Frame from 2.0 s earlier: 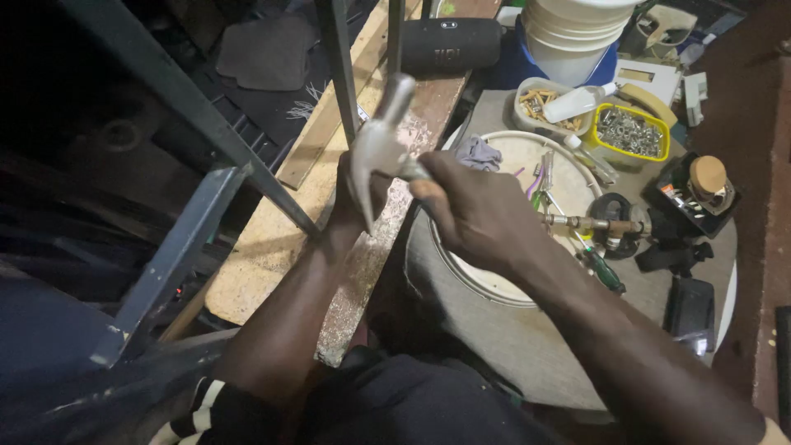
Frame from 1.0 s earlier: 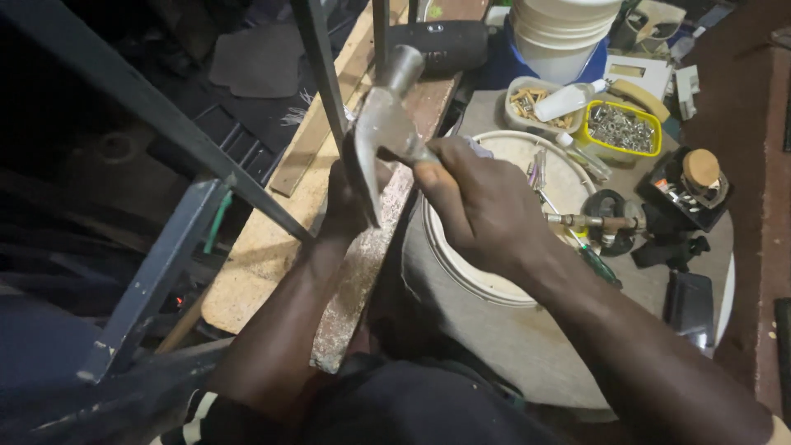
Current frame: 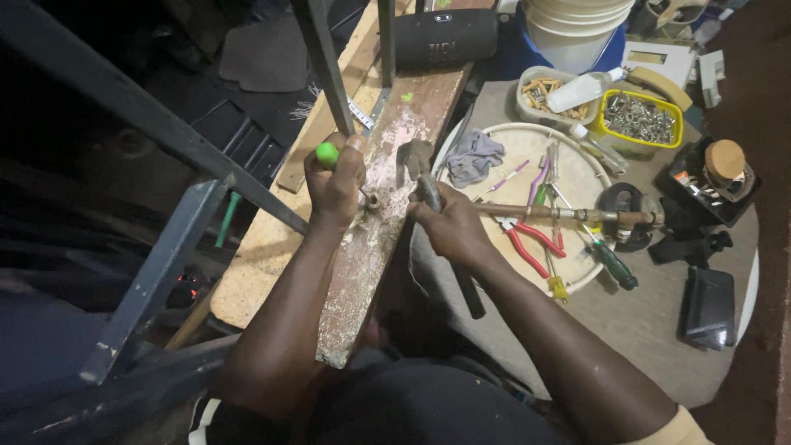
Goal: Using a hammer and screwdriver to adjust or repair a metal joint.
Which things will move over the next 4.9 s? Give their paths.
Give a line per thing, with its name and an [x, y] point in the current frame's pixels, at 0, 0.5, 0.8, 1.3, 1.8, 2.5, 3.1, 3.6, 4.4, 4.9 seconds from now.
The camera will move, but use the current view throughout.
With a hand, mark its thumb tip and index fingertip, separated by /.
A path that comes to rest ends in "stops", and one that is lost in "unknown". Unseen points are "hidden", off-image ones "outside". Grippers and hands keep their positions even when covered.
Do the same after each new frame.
claw hammer: [431, 195] [443, 198] [442, 198] [440, 198] [441, 197] [436, 199] [427, 144] [409, 143] [412, 136] [411, 172]
bright green-handled screwdriver: [328, 156] [334, 161] [341, 164] [345, 164] [340, 162] [345, 167] [339, 163] hidden hidden hidden
left hand: [359, 143]/[344, 169] [364, 149]/[347, 175] [372, 156]/[352, 181] [375, 154]/[357, 180] [369, 147]/[355, 177] [374, 154]/[359, 182] [364, 155]/[367, 171] [388, 151]/[377, 170] [392, 153]/[386, 177] [366, 153]/[381, 146]
right hand: [411, 205]/[414, 203] [424, 211]/[426, 207] [424, 211]/[424, 210] [423, 212]/[423, 210] [424, 212]/[427, 208] [421, 214]/[427, 210] [423, 161]/[437, 161] [404, 161]/[413, 147] [417, 156]/[424, 140] [412, 191]/[419, 177]

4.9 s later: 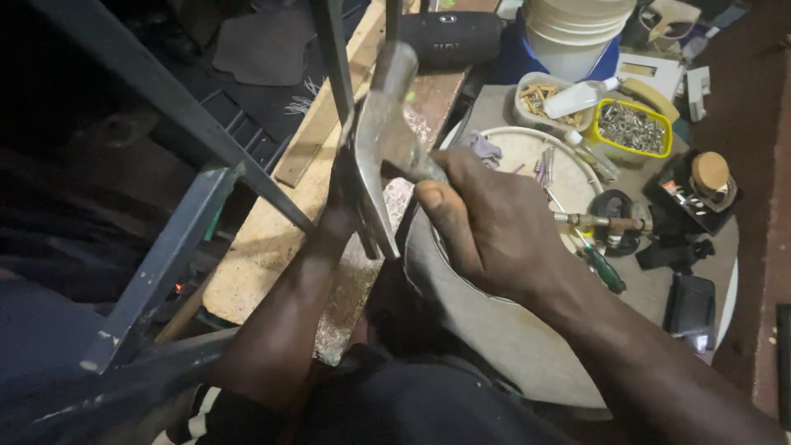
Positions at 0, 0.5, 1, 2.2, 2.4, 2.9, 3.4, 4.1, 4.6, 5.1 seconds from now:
claw hammer: [424, 168] [403, 190] [434, 161] [443, 191] [451, 209] [481, 270] [478, 268] [469, 260] stops
bright green-handled screwdriver: hidden hidden [370, 165] [367, 170] [374, 168] [368, 170] [424, 201] [462, 244] [463, 245] [469, 265]
small metal pipe fitting: hidden hidden hidden hidden hidden hidden hidden [378, 216] [352, 202] [359, 208]
left hand: [369, 150]/[384, 144] [367, 155]/[384, 142] [393, 174]/[397, 175] [365, 168]/[372, 188] [404, 172]/[386, 190] [401, 169]/[383, 192] [439, 205]/[434, 207] [399, 218]/[379, 215] [385, 198]/[361, 201] [390, 204]/[370, 205]
right hand: [426, 187]/[430, 174] [414, 203]/[435, 204] [440, 178]/[445, 176] [450, 209]/[452, 201] [446, 211]/[449, 215] [479, 274]/[488, 272] [394, 217]/[412, 165] [479, 260]/[468, 233] [471, 259]/[475, 251] [468, 277]/[480, 269]

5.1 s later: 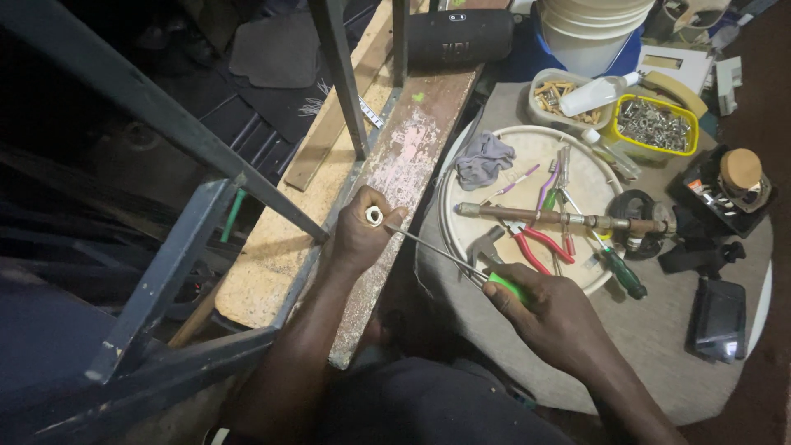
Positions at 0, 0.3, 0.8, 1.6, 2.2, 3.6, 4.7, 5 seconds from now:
claw hammer: [494, 261] [494, 261] [494, 261] [494, 261] [494, 261] [494, 261] [478, 148] [445, 162]
bright green-handled screwdriver: [484, 276] [479, 273] [477, 230] [418, 193] [401, 184] [404, 171] stops
left hand: [404, 212]/[385, 214] [404, 213]/[386, 215] [401, 212]/[391, 201] [391, 223]/[383, 201] [391, 223]/[382, 205] [393, 191]/[402, 192] stops
right hand: [483, 288]/[496, 279] [480, 285]/[492, 272] [488, 254]/[507, 229] [410, 193]/[431, 182] [392, 183]/[407, 172] [399, 190]/[412, 167] [498, 169]/[501, 135] [470, 168]/[478, 136]

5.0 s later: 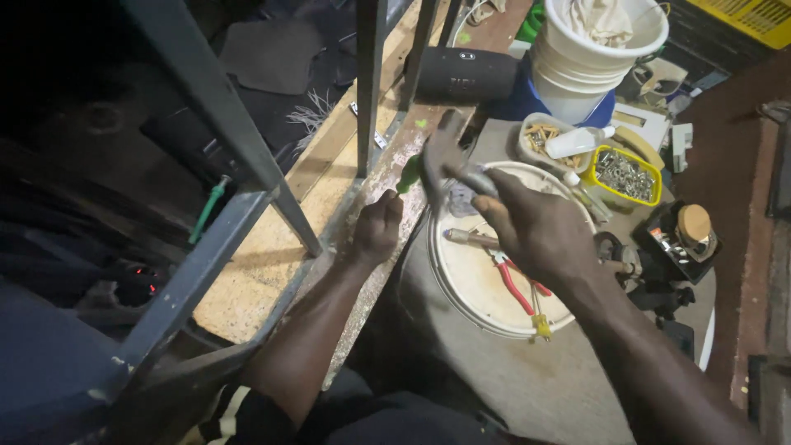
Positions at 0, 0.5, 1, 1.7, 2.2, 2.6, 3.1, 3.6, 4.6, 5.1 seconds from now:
claw hammer: [480, 182] [555, 137] [505, 177] [551, 170] [505, 273] [602, 289] stops
bright green-handled screwdriver: [405, 180] [412, 183] hidden hidden [402, 180] [404, 173] [438, 208] [472, 238] [484, 285] [451, 280]
small metal pipe fitting: hidden hidden hidden hidden hidden [396, 223] [386, 222] [395, 233] [399, 245] [399, 219]
left hand: [396, 198]/[400, 202] [402, 200]/[400, 208] [400, 205]/[399, 205] [387, 211]/[383, 196] [401, 200]/[402, 207] [408, 198]/[422, 194] [394, 240]/[397, 200] [415, 244]/[398, 238] [426, 265]/[421, 237] [403, 174]/[406, 186]
right hand: [489, 190]/[497, 160] [516, 179]/[527, 135] [498, 199]/[502, 163] [485, 215]/[493, 173] [489, 291]/[499, 284] [488, 240]/[504, 217] [447, 205]/[450, 199] [486, 256]/[475, 235] [486, 292]/[497, 291] [460, 291]/[456, 307]

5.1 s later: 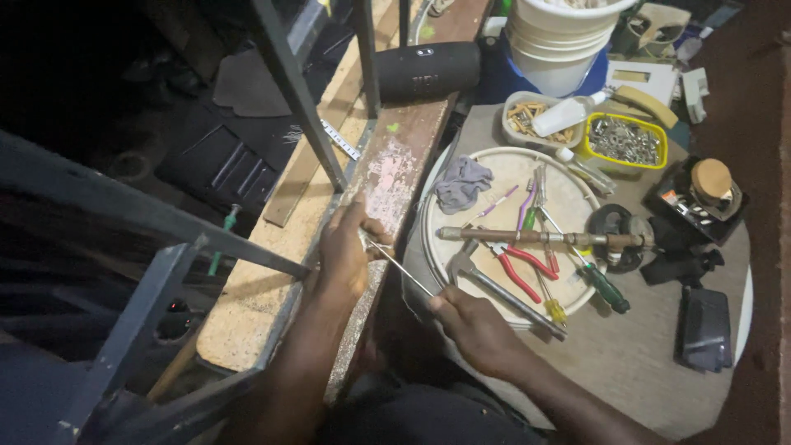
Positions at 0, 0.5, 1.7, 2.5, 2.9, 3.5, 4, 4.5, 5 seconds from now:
bright green-handled screwdriver: [428, 293] [401, 284] [442, 312] [423, 284] [421, 283] [423, 277] [430, 240] [390, 244] [376, 243]
small metal pipe fitting: [365, 240] hidden [345, 213] [356, 246] [349, 251] [357, 272] [356, 255] stops
left hand: [359, 196]/[367, 206] [326, 173]/[340, 197] [312, 186]/[351, 201] [352, 221]/[355, 219] [358, 257]/[351, 240] [347, 273]/[358, 263] [357, 267]/[348, 250] stops
right hand: [436, 304]/[438, 319] [409, 296]/[416, 314] [435, 322]/[441, 320] [422, 296]/[427, 276] [428, 295]/[430, 277] [438, 288]/[436, 272] [441, 252]/[454, 232] [396, 244]/[405, 220] [368, 246]/[379, 225]

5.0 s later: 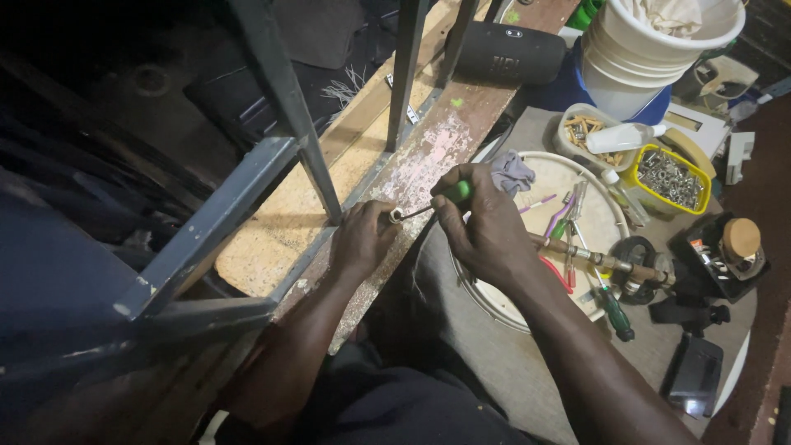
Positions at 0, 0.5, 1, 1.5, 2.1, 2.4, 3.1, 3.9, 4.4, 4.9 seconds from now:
claw hammer: hidden hidden hidden hidden [509, 281] [523, 275] [519, 259] [522, 254] [523, 251] [525, 233]
bright green-handled screwdriver: [446, 199] [436, 198] [436, 191] [421, 186] [427, 194] [430, 194] [419, 188] stops
left hand: [401, 227]/[389, 207] [397, 228]/[390, 210] [431, 229]/[437, 183] [453, 191]/[462, 180] [456, 206]/[429, 219] [458, 207]/[438, 221] [445, 197]/[431, 212] [444, 201]/[430, 214] [446, 197]/[439, 213] [442, 201]/[417, 208]
right hand: [438, 201]/[454, 183] [427, 203]/[441, 180] [421, 202]/[436, 183] [433, 208]/[446, 166] [511, 292]/[519, 295] [518, 289]/[532, 286] [507, 264]/[511, 265] [511, 262]/[522, 272] [512, 261]/[523, 273] [510, 239]/[522, 245]

